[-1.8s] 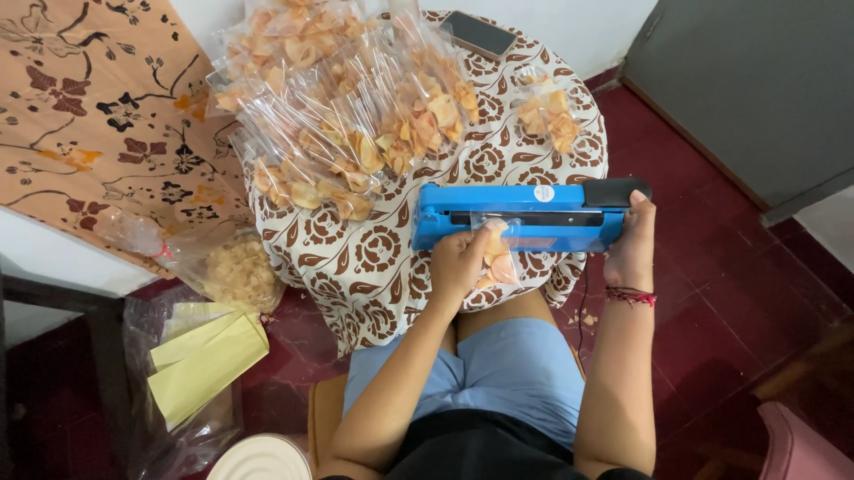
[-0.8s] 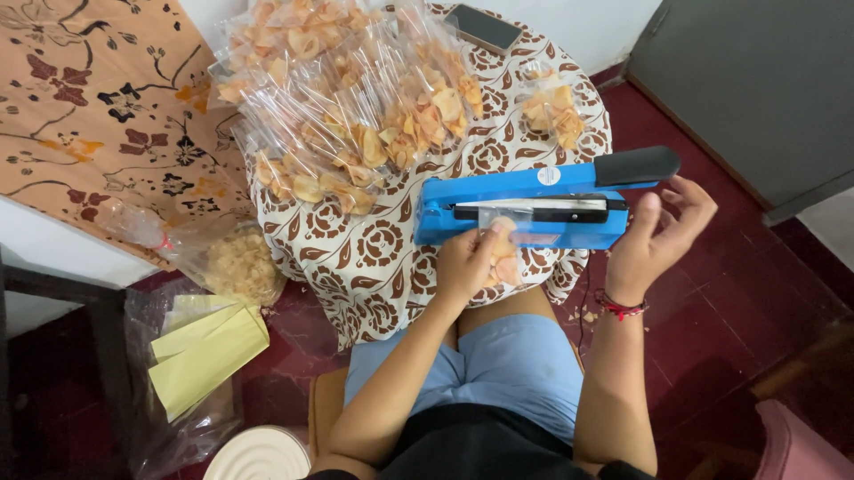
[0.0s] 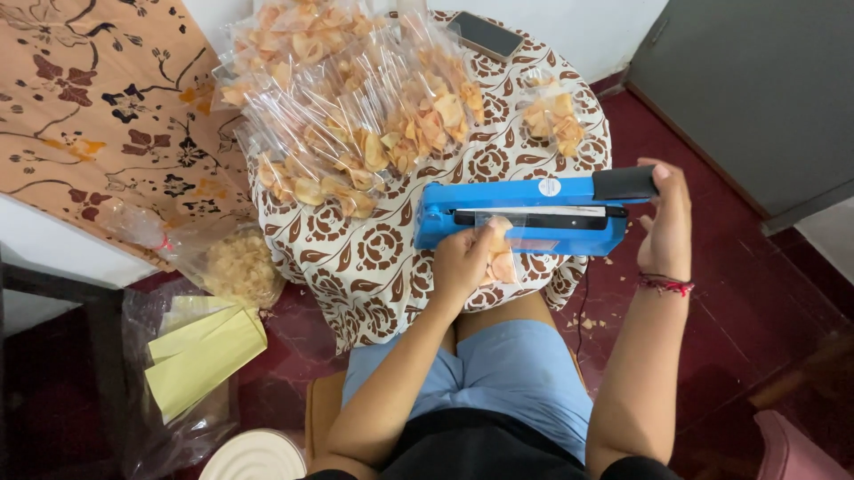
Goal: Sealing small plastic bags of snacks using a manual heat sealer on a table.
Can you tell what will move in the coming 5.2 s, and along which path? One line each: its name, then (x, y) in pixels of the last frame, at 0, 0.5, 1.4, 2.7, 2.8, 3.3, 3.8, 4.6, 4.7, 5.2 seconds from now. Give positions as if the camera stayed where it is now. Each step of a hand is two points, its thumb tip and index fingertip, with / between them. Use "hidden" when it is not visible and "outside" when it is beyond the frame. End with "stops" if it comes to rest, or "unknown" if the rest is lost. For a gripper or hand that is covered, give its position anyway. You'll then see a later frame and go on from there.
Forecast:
small clear bag of chips: (498, 248) (498, 250) (498, 251) (498, 251) (499, 250) (497, 247) (501, 248) (523, 278) (523, 279) (514, 275)
left hand: (492, 225)/(488, 254) (491, 229)/(491, 254) (489, 227)/(490, 254) (489, 228)/(490, 255) (490, 228)/(490, 254) (490, 229)/(489, 255) (493, 230)/(488, 261) (529, 281)/(520, 276) (527, 280)/(518, 276) (514, 272)/(507, 269)
right hand: (660, 173)/(642, 162) (655, 183)/(601, 190) (642, 189)/(641, 183) (648, 189)/(592, 214) (649, 186)/(591, 211) (653, 181)/(645, 189) (676, 168)/(655, 157) (523, 254)/(522, 258) (522, 253)/(522, 259) (535, 254)/(535, 252)

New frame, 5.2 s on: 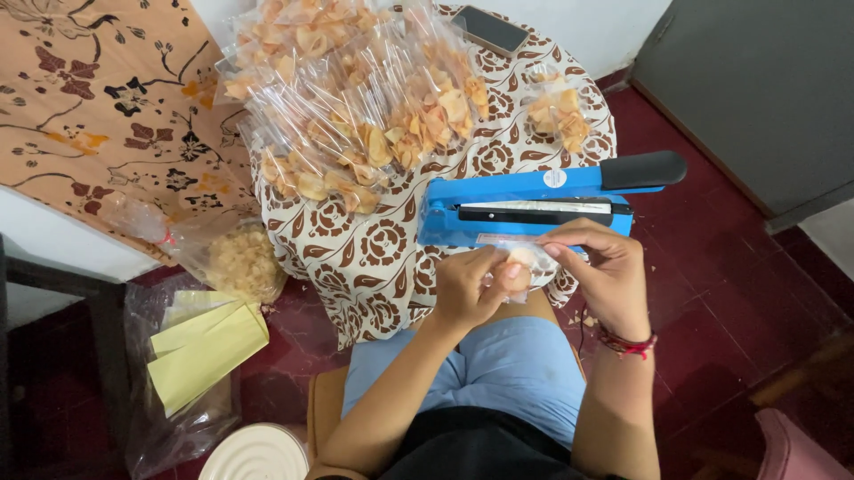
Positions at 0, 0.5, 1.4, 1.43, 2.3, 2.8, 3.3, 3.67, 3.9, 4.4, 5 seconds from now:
small clear bag of chips: (519, 271) (516, 269) (523, 276) (524, 278) (526, 278) (527, 277) (524, 273) (523, 274) (519, 281) (525, 310) (763, 111)
left hand: (519, 268)/(512, 265) (514, 263)/(506, 266) (525, 273)/(517, 269) (528, 276)/(519, 270) (520, 272)/(500, 289) (530, 270)/(520, 269) (525, 261)/(518, 266) (515, 266)/(502, 282) (509, 259)/(507, 283) (530, 276)/(534, 317) (444, 220)/(462, 198)
right hand: (540, 249)/(540, 247) (548, 245)/(555, 242) (547, 248)/(548, 238) (542, 247)/(543, 236) (546, 279)/(554, 249) (562, 241)/(557, 236) (555, 242)/(556, 240) (561, 239)/(546, 252) (557, 247)/(548, 259) (550, 308)/(529, 251) (787, 102)/(747, 128)

